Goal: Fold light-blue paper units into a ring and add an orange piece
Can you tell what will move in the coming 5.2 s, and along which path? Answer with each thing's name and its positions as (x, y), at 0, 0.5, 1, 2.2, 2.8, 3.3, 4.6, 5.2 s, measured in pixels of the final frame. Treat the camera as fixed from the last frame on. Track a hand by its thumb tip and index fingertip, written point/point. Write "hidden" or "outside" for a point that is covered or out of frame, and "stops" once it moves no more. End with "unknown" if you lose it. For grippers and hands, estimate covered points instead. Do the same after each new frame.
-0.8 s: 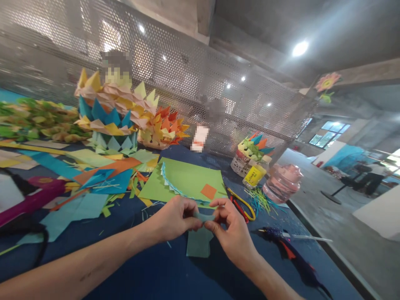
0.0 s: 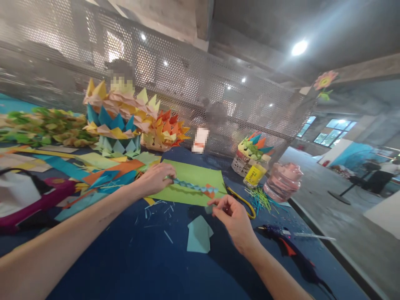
small light-blue paper square: (211, 209) (220, 223) (225, 216) (225, 219) (227, 216) (223, 220) (220, 222) (221, 223)
light-blue zigzag chain of folded paper units: (193, 187) (219, 197) (212, 194) (223, 195) (220, 195) (214, 197) (200, 195) (200, 197)
left hand: (174, 179)/(175, 182) (196, 200)/(201, 194) (199, 203)/(202, 186) (201, 193)/(201, 194) (196, 191)/(195, 196) (201, 195)/(202, 195) (199, 192)/(198, 197) (198, 193)/(199, 198)
right hand: (213, 207)/(220, 209) (214, 199)/(219, 208) (223, 193)/(228, 203) (225, 193)/(227, 205) (232, 189)/(226, 196) (224, 195)/(224, 204) (221, 199)/(221, 203) (218, 202)/(219, 200)

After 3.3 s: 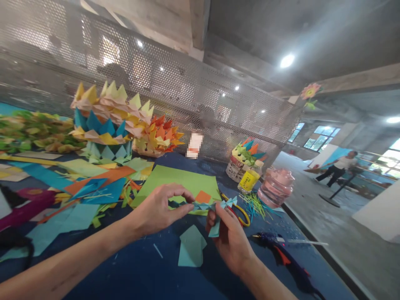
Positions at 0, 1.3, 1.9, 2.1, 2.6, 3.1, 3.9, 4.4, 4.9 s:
small light-blue paper square: (215, 229) (212, 232) (213, 233) (212, 231) (216, 221) (212, 212) (201, 219) (199, 214) (198, 219)
light-blue zigzag chain of folded paper units: (206, 206) (191, 204) (192, 206) (191, 203) (188, 199) (181, 202) (172, 198) stops
left hand: (193, 204)/(194, 203) (191, 200)/(190, 205) (190, 201)/(191, 206) (189, 199)/(188, 203) (185, 194)/(184, 198) (178, 195)/(182, 200) (201, 222)/(195, 223) (201, 209)/(198, 216) (197, 209)/(191, 218)
right hand: (217, 202)/(216, 212) (213, 208)/(214, 212) (211, 210)/(212, 208) (213, 208)/(213, 210) (220, 205)/(221, 203) (210, 215)/(215, 208) (200, 219)/(204, 216) (204, 218)/(206, 212) (201, 223)/(202, 216)

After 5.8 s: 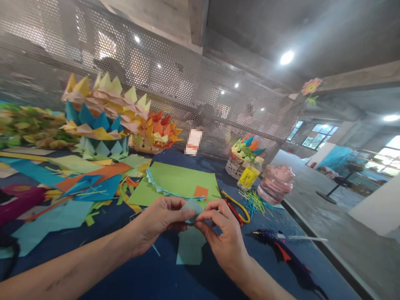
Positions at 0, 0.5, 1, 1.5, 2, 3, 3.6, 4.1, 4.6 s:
left hand: (199, 212)/(195, 216) (199, 220)/(199, 216) (198, 220)/(197, 215) (201, 220)/(202, 210) (200, 218)/(195, 225) (197, 214)/(197, 207) (199, 221)/(197, 212) (198, 216)/(195, 206) (201, 223)/(198, 210)
right hand: (198, 221)/(197, 220) (201, 218)/(202, 221) (196, 219)/(206, 205) (197, 217)/(205, 206) (198, 218)/(205, 205) (202, 221)/(193, 218) (201, 217)/(202, 222) stops

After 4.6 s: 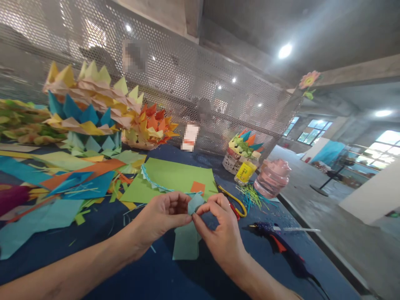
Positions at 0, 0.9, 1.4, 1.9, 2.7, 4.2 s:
left hand: (197, 219)/(194, 205) (192, 216)/(192, 196) (189, 206)/(191, 198) (190, 202)/(188, 198) (194, 206)/(191, 208) (197, 209)/(190, 214)
right hand: (197, 214)/(197, 217) (193, 214)/(201, 197) (202, 216)/(194, 202) (196, 218)/(187, 217) (200, 216)/(188, 218) (196, 214)/(202, 195)

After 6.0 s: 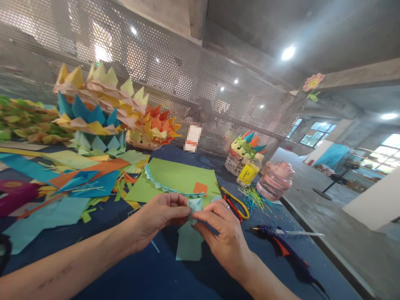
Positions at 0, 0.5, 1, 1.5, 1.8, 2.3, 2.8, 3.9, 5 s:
left hand: (198, 210)/(191, 209) (198, 217)/(194, 212) (194, 219)/(195, 212) (198, 222)/(198, 215) (197, 224)/(196, 215) (197, 221)/(197, 210) (197, 216)/(196, 217) (201, 213)/(194, 212) (200, 214)/(197, 221)
right hand: (196, 222)/(190, 215) (199, 216)/(200, 216) (199, 216)/(201, 223) (199, 216)/(203, 223) (198, 216)/(202, 223) (199, 216)/(208, 205) (199, 211)/(201, 215) (195, 217)/(199, 209) (197, 217)/(198, 215)

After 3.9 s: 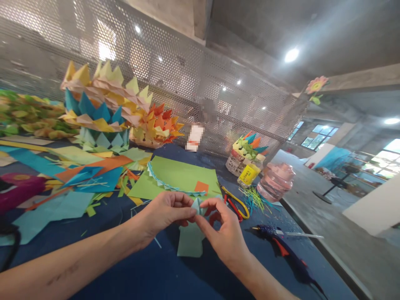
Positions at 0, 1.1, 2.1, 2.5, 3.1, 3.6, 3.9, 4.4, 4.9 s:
left hand: (203, 210)/(196, 210) (202, 212)/(198, 218) (201, 211)/(198, 218) (203, 214)/(196, 223) (195, 205)/(190, 214) (204, 219)/(201, 221) (202, 215)/(196, 221) stops
right hand: (197, 214)/(201, 207) (199, 214)/(200, 213) (203, 215)/(196, 212) (198, 215)/(204, 210) (203, 218)/(201, 205) (202, 211)/(203, 218) (202, 213)/(201, 211) (203, 213)/(202, 209) (200, 214)/(199, 212)

